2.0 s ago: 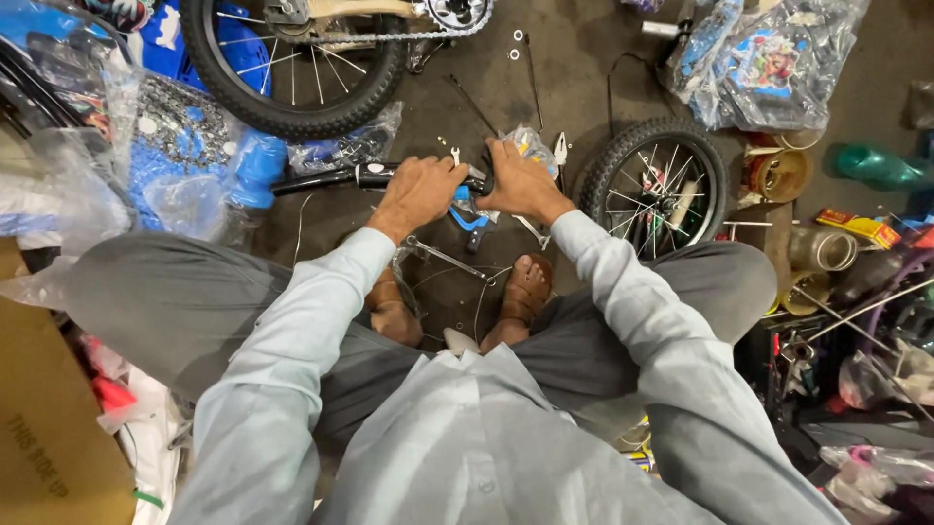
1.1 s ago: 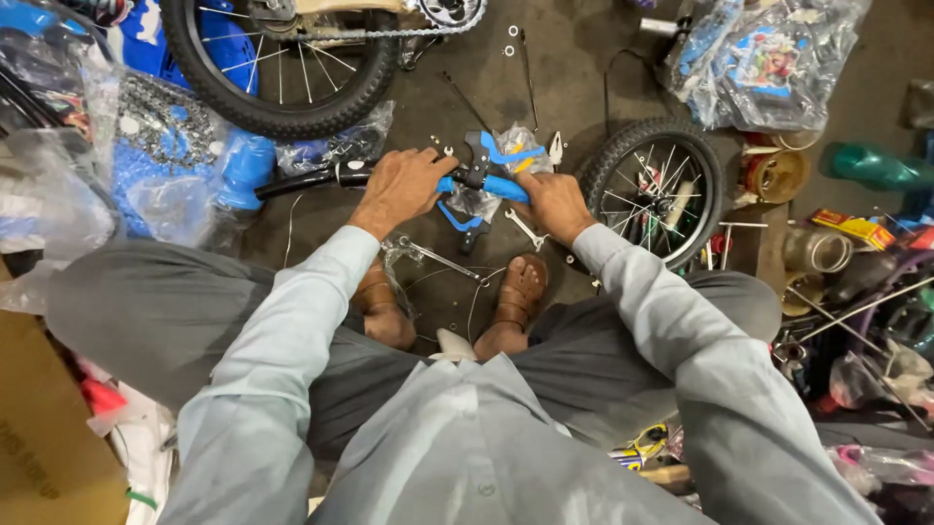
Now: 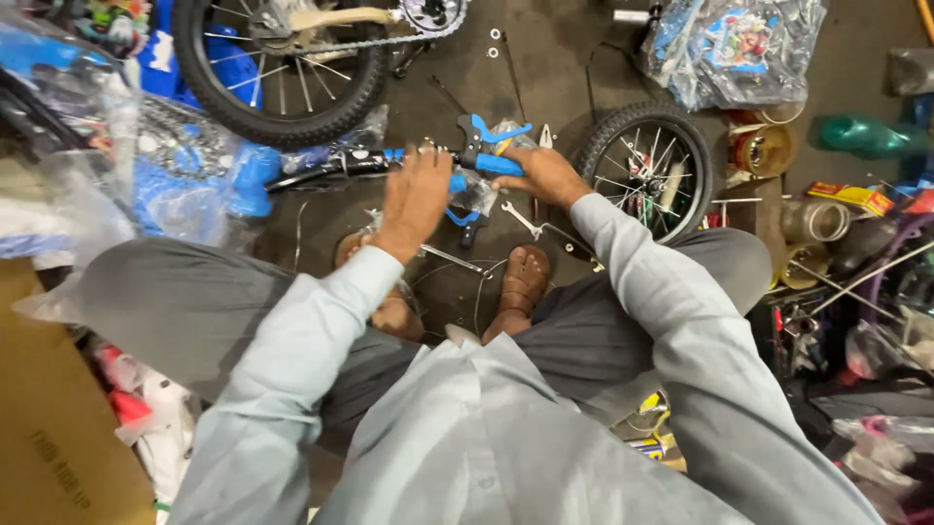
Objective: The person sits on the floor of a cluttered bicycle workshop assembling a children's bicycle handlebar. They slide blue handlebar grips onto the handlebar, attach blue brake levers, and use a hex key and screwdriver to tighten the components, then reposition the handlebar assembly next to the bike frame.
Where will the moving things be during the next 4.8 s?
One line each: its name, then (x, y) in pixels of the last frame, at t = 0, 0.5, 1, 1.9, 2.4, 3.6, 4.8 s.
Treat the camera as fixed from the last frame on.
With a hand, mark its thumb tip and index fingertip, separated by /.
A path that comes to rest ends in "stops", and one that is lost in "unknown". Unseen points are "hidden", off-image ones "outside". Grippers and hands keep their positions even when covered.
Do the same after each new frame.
black bicycle handlebar: (372, 162) (381, 163) (382, 156) (397, 161) (421, 158) (427, 136) (396, 163)
blue handlebar grip: (499, 165) (501, 167) (504, 164) (507, 156) (515, 152) (514, 124) (493, 135)
blue handlebar grip: (455, 182) (448, 248) stops
blue and black brake lever: (486, 134) (488, 138) (496, 133) (492, 123) (502, 120) (496, 92) (468, 107)
yellow screwdriver with green handle: hidden hidden hidden hidden hidden (655, 304) (666, 222)
small spoked bicycle wheel: (644, 178) (644, 178) (644, 178) (644, 178) (644, 178) (648, 174) (624, 134)
left hand: (440, 181)/(441, 159) (457, 219)/(445, 216) (468, 167)/(459, 115) (472, 156)/(469, 124) (483, 145)/(469, 143) (487, 118)/(472, 132) (461, 135)/(450, 149)
right hand: (494, 188)/(502, 161) (493, 187)/(502, 161) (494, 189)/(503, 161) (580, 173)/(591, 142) (737, 327)/(737, 324) (654, 235)/(653, 250) (679, 204)/(669, 214)

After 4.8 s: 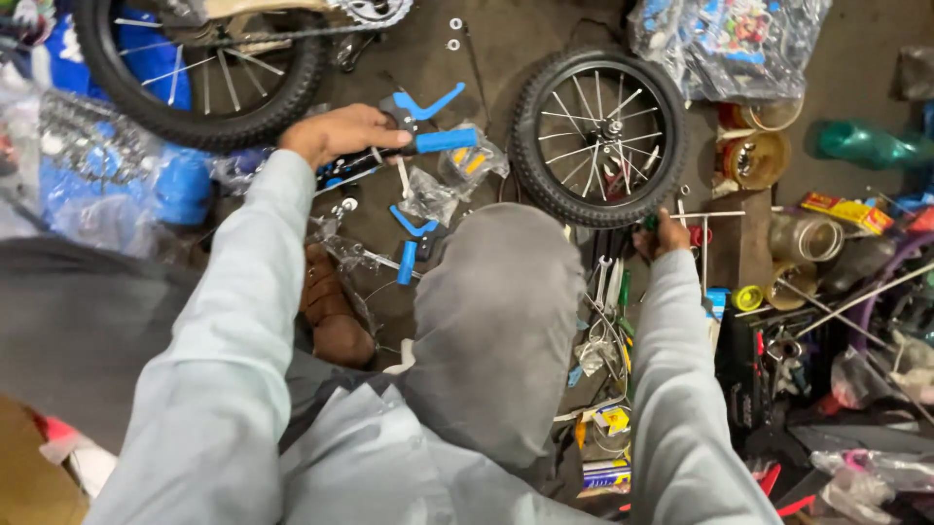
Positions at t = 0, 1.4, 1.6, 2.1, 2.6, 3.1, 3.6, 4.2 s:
black bicycle handlebar: (339, 171) (356, 168) (353, 166) (359, 169) (376, 175) (310, 191) (360, 197) (297, 214)
blue handlebar grip: (447, 140) (449, 137) (447, 135) (451, 139) (468, 154) (426, 195) (440, 193) (428, 206)
blue and black brake lever: (417, 109) (422, 110) (420, 108) (425, 111) (446, 126) (422, 168) (428, 165) (417, 181)
yellow screwdriver with green handle: (648, 226) (443, 256) (438, 258) (449, 247) (452, 243) (470, 242) (492, 239) (473, 223)
left hand: (408, 141)/(401, 154) (408, 147)/(412, 140) (405, 146)/(411, 139) (409, 150)/(415, 143) (428, 159)/(427, 145) (405, 196)/(395, 167) (411, 193)/(396, 174) (403, 211)/(396, 191)
right hand: (663, 208)/(652, 218) (445, 294)/(445, 279) (431, 300)/(440, 291) (467, 306)/(470, 272) (475, 297)/(472, 267) (497, 272)/(495, 248) (523, 270)/(509, 248) (515, 256)/(502, 225)

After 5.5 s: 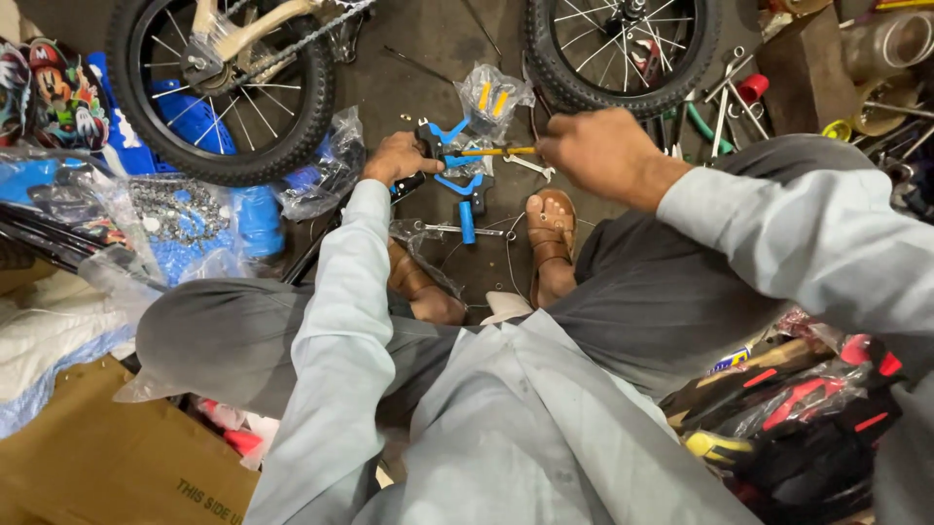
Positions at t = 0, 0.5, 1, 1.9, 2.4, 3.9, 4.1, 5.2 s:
black bicycle handlebar: (350, 209) (393, 189) (395, 185) stops
right hand: (558, 169)/(544, 147) (541, 169)/(551, 158) (545, 149)/(541, 155) (556, 169)/(545, 152) (558, 164)/(556, 148) (556, 168)/(552, 144) (562, 161)/(538, 140) (563, 172)/(542, 150)

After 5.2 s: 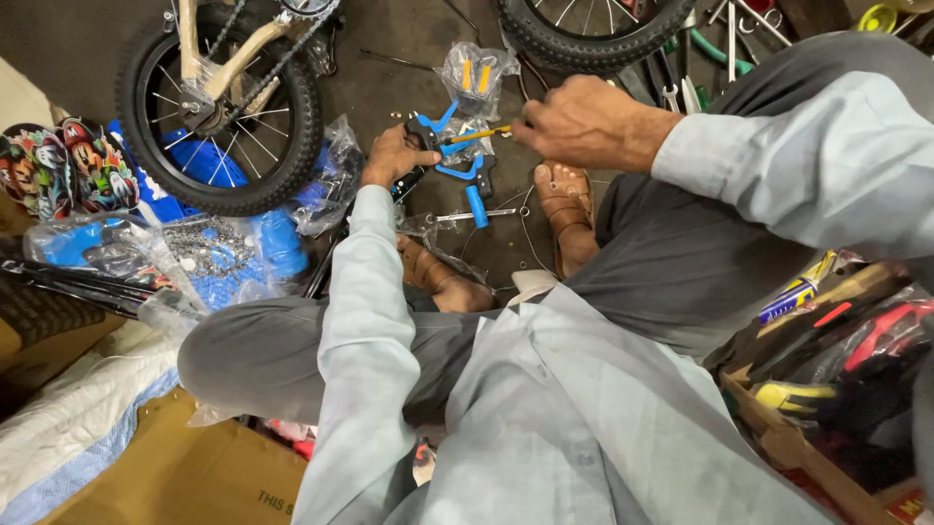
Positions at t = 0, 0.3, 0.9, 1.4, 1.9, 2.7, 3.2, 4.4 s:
right hand: (553, 137)/(525, 120) (526, 123)/(527, 126) (525, 128)/(527, 130) (515, 139)/(510, 127) (543, 137)/(511, 120) (540, 147)/(521, 134) (538, 128)/(517, 110) (544, 135)/(515, 106)

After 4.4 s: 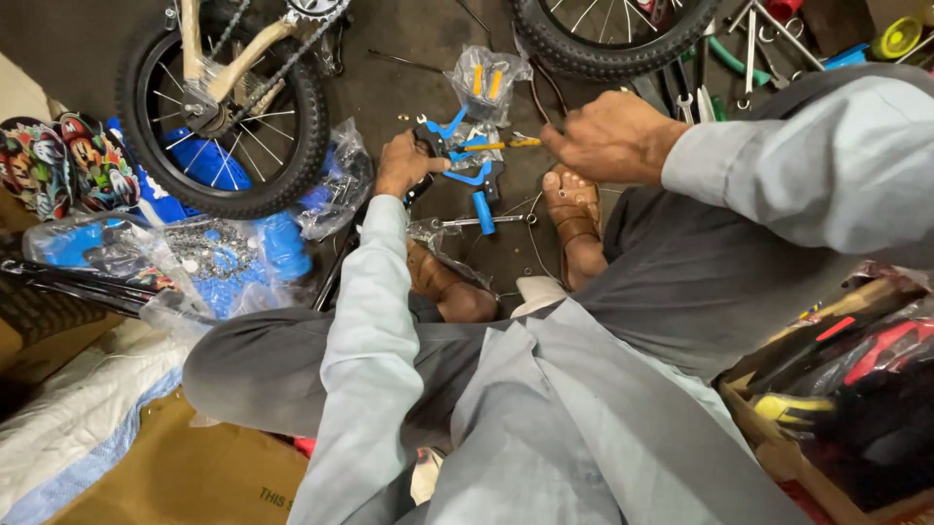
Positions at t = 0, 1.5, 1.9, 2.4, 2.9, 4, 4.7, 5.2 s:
black bicycle handlebar: (409, 194) (374, 232) (373, 237) (377, 243) (380, 237) (463, 170) (442, 157) (424, 149)
blue handlebar grip: (468, 147) (468, 156) (467, 158) (469, 159) (476, 156) (406, 81) (374, 110) (348, 98)
blue and black brake lever: (442, 133) (443, 144) (443, 146) (445, 149) (451, 143) (383, 107) (362, 138) (344, 132)
blue and black brake lever: (476, 179) (476, 179) (476, 179) (476, 179) (476, 179) (476, 179) (476, 179) (481, 200)
yellow screwdriver with green handle: (525, 143) (506, 161) (501, 153) (490, 154) (500, 148) outside (543, 381) (434, 518)
left hand: (447, 167)/(425, 147) (449, 180)/(424, 162) (450, 181)/(425, 165) (453, 183)/(425, 166) (458, 178)/(432, 160) (395, 113)/(414, 122) (392, 143)/(415, 135) (373, 140)/(399, 125)
right hand: (577, 152)/(548, 120) (550, 172)/(569, 148) (546, 172)/(570, 158) (557, 175)/(569, 173) (567, 147)/(580, 154) (608, 178)/(620, 160) (575, 141)/(572, 119) (484, 221)/(511, 187)

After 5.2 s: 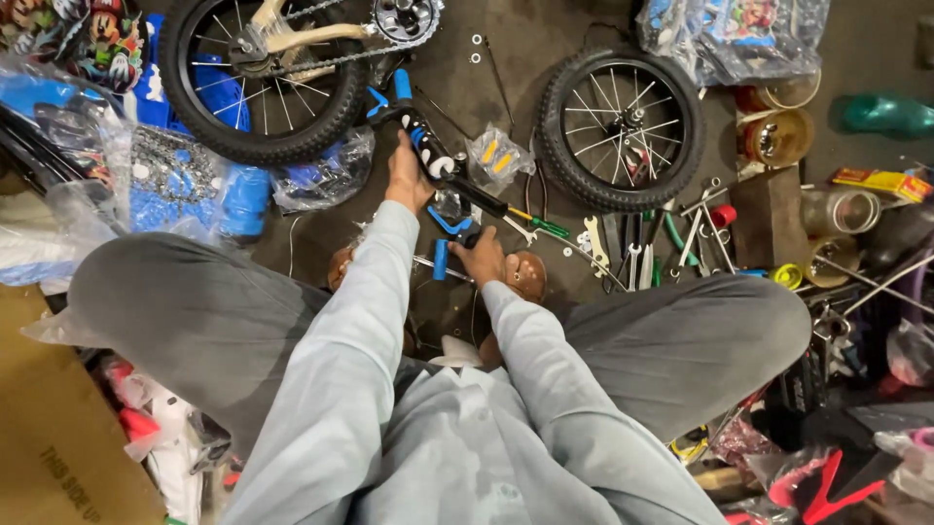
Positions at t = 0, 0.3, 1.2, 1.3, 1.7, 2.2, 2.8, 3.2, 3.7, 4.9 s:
black bicycle handlebar: (435, 160) (438, 171) (446, 167) (414, 163) (385, 134) (411, 144) (391, 161) (371, 174) (352, 166) (364, 141)
blue and black brake lever: (455, 227) (466, 238) (478, 224) (480, 236) (480, 271) (390, 89) (369, 84) (340, 94) (285, 72) (285, 52)
left hand: (401, 128)/(427, 131) (405, 138)/(426, 137) (459, 157)/(447, 129) (433, 137)/(421, 107) (397, 113)/(380, 86) (430, 136)/(418, 100) (395, 132)/(367, 55) (351, 134)/(365, 72) (308, 98)/(327, 46) (315, 73)/(335, 29)
right hand: (449, 245)/(483, 232) (477, 238)/(488, 228) (496, 222)/(493, 209) (498, 232)/(491, 218) (497, 260)/(487, 248) (419, 84)/(406, 59) (397, 67)/(397, 60) (370, 76)/(390, 59) (500, 146)/(482, 163) (536, 186)/(561, 184)

